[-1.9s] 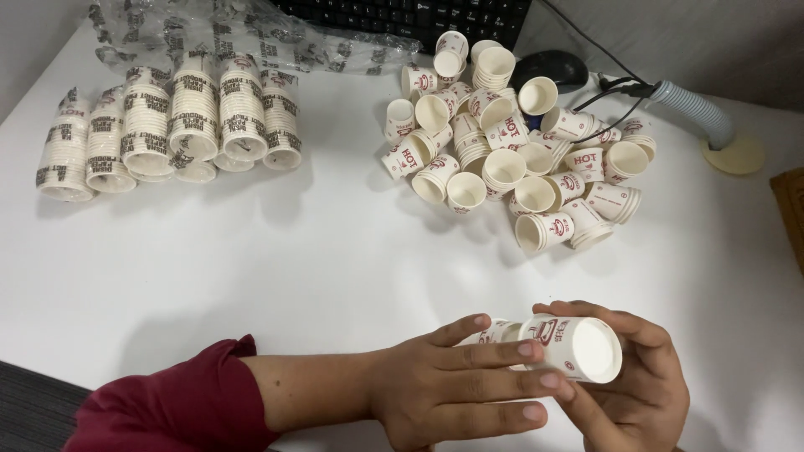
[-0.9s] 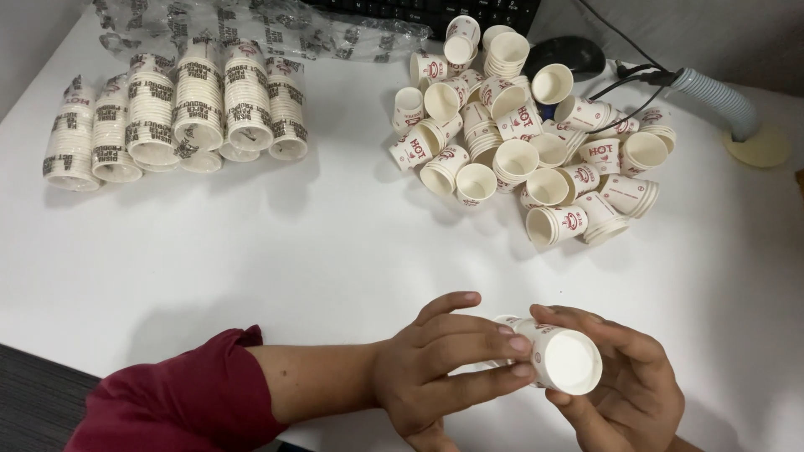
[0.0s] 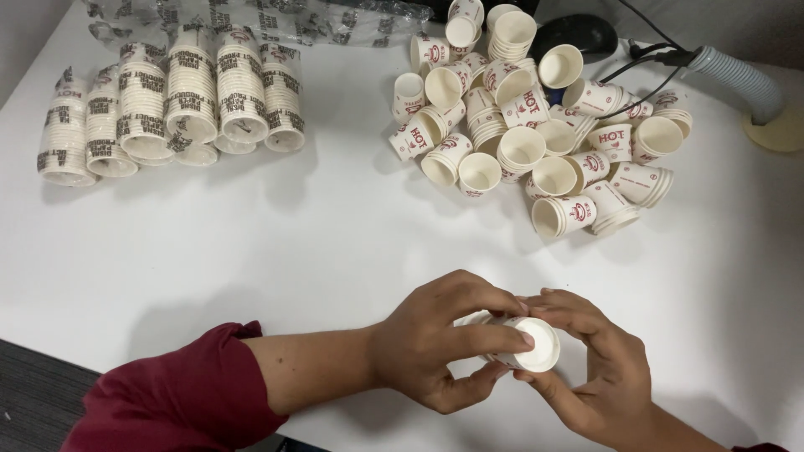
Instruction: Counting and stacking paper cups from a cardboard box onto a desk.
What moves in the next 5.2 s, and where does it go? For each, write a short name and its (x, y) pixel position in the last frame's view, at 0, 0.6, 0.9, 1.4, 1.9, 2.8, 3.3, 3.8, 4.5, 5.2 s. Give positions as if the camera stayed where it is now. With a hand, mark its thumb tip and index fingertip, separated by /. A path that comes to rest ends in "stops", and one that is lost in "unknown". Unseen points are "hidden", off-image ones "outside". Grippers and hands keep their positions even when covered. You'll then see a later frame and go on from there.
white paper cup with red print: (479, 175) (479, 175) (479, 175) (491, 171) (549, 217) (441, 200) (465, 222) (489, 291) (518, 339) (544, 358)
short stack of paper cups: (563, 215) (563, 215) (561, 224) (548, 230) stops
left hand: (502, 361)/(527, 343) (468, 319)/(485, 215) (487, 252)/(483, 184) (486, 255)/(488, 202) (453, 298)/(510, 235) (456, 233)/(443, 184) (466, 241)/(461, 202) (481, 307)/(467, 241) (493, 342)/(506, 324) (512, 378)/(526, 323)
right hand: (519, 370)/(538, 316) (552, 308)/(584, 237) (540, 287)/(568, 216) (549, 284)/(570, 234) (563, 311)/(548, 247) (596, 275)/(560, 246) (598, 288)/(524, 245) (597, 435)/(541, 322) (570, 434)/(561, 314) (541, 359)/(549, 303)

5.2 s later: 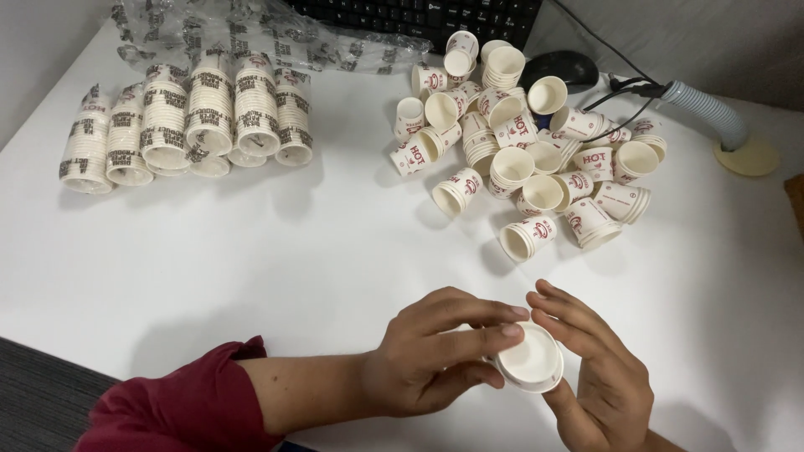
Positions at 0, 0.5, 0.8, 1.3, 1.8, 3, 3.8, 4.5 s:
tall stack of paper cups: (502, 357) (504, 352) (506, 351) (508, 353) (503, 356) (510, 377) stops
white paper cup with red print: (529, 357) (531, 350) (530, 340) (532, 338) (524, 353) (536, 382) stops
clear printed plastic sleeve: (358, 49) (358, 49) (358, 49) (358, 49) (358, 49) (358, 49) (378, 17) (420, 212)
left hand: (506, 385)/(516, 331) (509, 379)/(522, 328) (505, 364)/(521, 318) (504, 363)/(521, 324) (502, 390)/(513, 351) (431, 247)/(424, 200) (390, 97)/(392, 48) (408, 225)/(394, 192)
right hand: (533, 370)/(539, 316) (539, 368)/(540, 308) (546, 357)/(557, 310) (539, 361)/(547, 323) (506, 388)/(540, 333) (529, 339)/(498, 272) (436, 133)/(424, 127) (562, 237)/(541, 207)

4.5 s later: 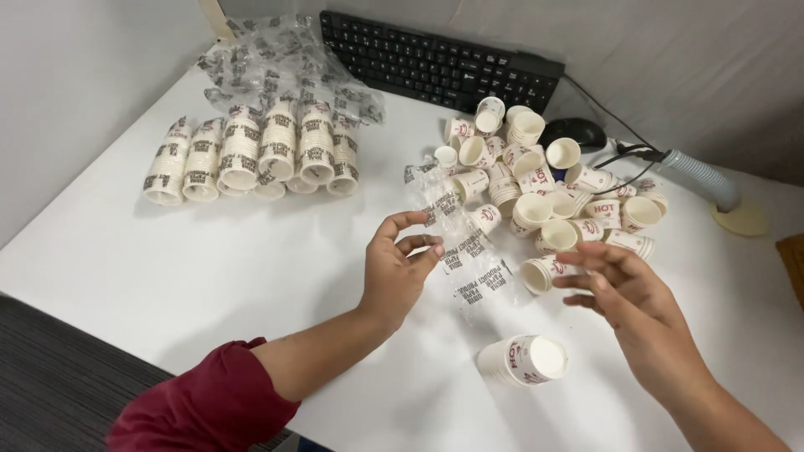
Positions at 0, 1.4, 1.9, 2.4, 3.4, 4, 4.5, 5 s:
tall stack of paper cups: (519, 360) (552, 383) (579, 395) (529, 390) (518, 400) (520, 398) (507, 378) (499, 380)
white paper cup with red print: (540, 359) (584, 392) (616, 393) (496, 361) hidden hidden hidden hidden
clear printed plastic sleeve: (462, 241) (421, 265) (420, 273) (426, 270) (418, 292) (437, 300) (445, 297) (458, 308)
left hand: (443, 252)/(433, 220) (459, 343)/(455, 329) (460, 324)/(459, 322) (463, 324)/(458, 323) (480, 385)/(487, 374) (451, 361)/(418, 297) (463, 324)/(463, 301) (480, 373)/(485, 324)
right hand: (592, 279)/(573, 248) (510, 399)/(516, 351) (551, 432)/(532, 371) (575, 449)/(531, 377) outside/(514, 365) outside/(527, 369) (546, 449)/(529, 348) (548, 437)/(521, 347)

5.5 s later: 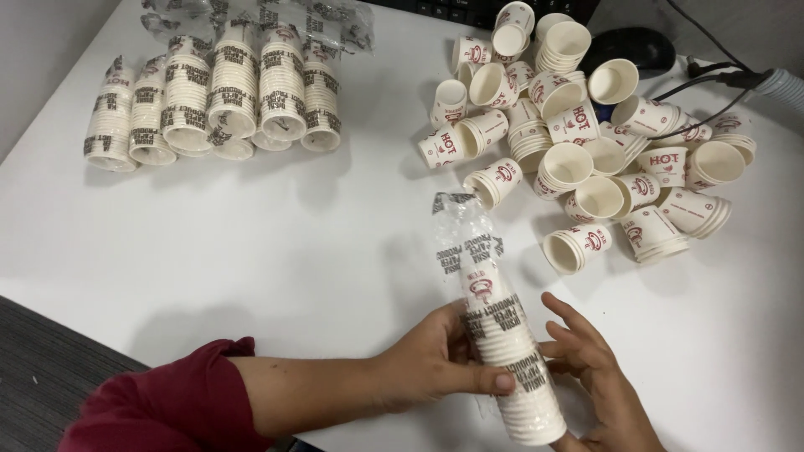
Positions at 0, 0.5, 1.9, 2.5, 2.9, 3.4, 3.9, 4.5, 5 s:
tall stack of paper cups: (510, 354) (523, 360) (513, 346) (477, 299) (486, 311) (504, 334) (530, 356) (457, 309) (197, 81)
clear printed plastic sleeve: (492, 308) (515, 325) (511, 341) (492, 323) (486, 311) (502, 329) (529, 351) (457, 305) (195, 77)
left hand: (505, 382)/(511, 327) (521, 423)/(539, 389) (510, 388)/(522, 338) (491, 345)/(501, 316) (500, 359)/(510, 327) (512, 398)/(527, 351) (510, 427)/(538, 366) (421, 402)/(400, 316) (224, 139)/(209, 104)
right hand: (524, 420)/(547, 326) (526, 397)/(547, 327) (542, 365)/(553, 375) (566, 398)/(585, 388) (542, 398)/(542, 390) (523, 384)/(561, 379) (576, 393)/(575, 333) (495, 353)/(492, 320) (242, 138)/(212, 92)

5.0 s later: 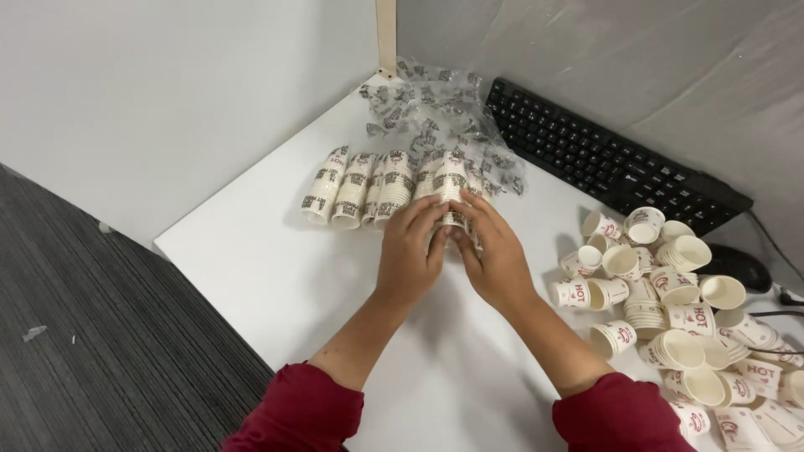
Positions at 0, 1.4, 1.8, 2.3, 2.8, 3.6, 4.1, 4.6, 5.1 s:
tall stack of paper cups: (450, 191) (486, 204) stops
clear printed plastic sleeve: (450, 188) (486, 204) stops
short stack of paper cups: (688, 421) (666, 395) (692, 413) (668, 384) (677, 351) stops
short stack of paper cups: (744, 431) (744, 431) (744, 431) (763, 434) (730, 450) outside outside outside outside
white paper cup with red print: (700, 385) (700, 385) (700, 385) (700, 385) (700, 385) (700, 385) (700, 385) (700, 385) (730, 373)
left hand: (445, 228)/(447, 205) (670, 429)/(663, 386) (666, 438)/(678, 401) (656, 409)/(666, 365) (671, 406)/(666, 382) outside/(706, 444) outside outside outside/(681, 416)
right hand: (460, 232)/(457, 200) outside/(692, 420) outside/(661, 425) outside/(738, 424) outside outside outside outside outside/(717, 403)

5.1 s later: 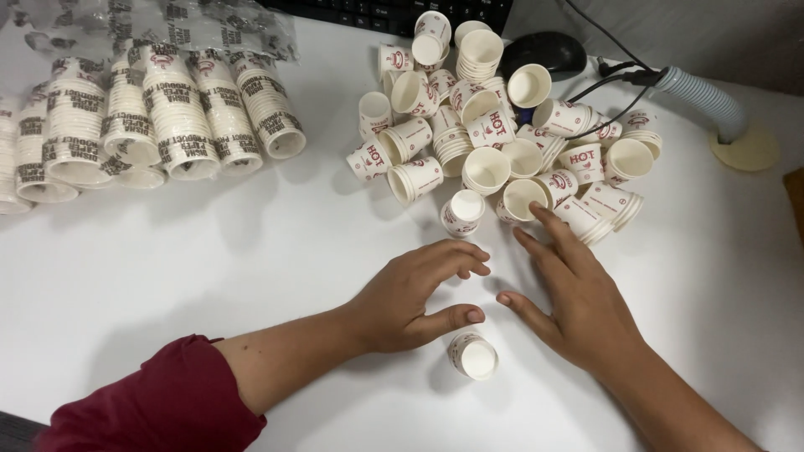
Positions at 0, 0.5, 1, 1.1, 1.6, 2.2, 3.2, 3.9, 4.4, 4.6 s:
short stack of paper cups: (472, 355) (472, 355) (472, 355) (472, 355) (463, 340) (471, 341) (487, 337) (480, 337) stops
white paper cup with red print: (523, 201) (512, 256) (484, 293) (484, 299) (482, 336) (489, 333) (491, 337) (485, 340) stops
short stack of paper cups: (583, 220) (583, 220) (583, 220) (583, 220) (583, 220) (583, 220) (583, 220) (583, 220) (567, 227) (544, 250)
left hand: (482, 321)/(483, 274) (486, 336)/(497, 276) (474, 321)/(484, 251) (477, 322)/(490, 266) (495, 388)/(499, 317) (485, 353)/(488, 334) (482, 365)/(468, 349) (478, 338)/(481, 307) (472, 299)/(469, 294) (473, 296)/(474, 269)
right hand: (502, 299)/(518, 237) (539, 312)/(533, 273) (530, 354)/(513, 307) (526, 353)/(511, 311) (507, 368)/(525, 308) (519, 364)/(500, 321) (516, 358)/(504, 338) (529, 338)/(519, 323) (552, 262)/(596, 216) (550, 275)/(571, 246)

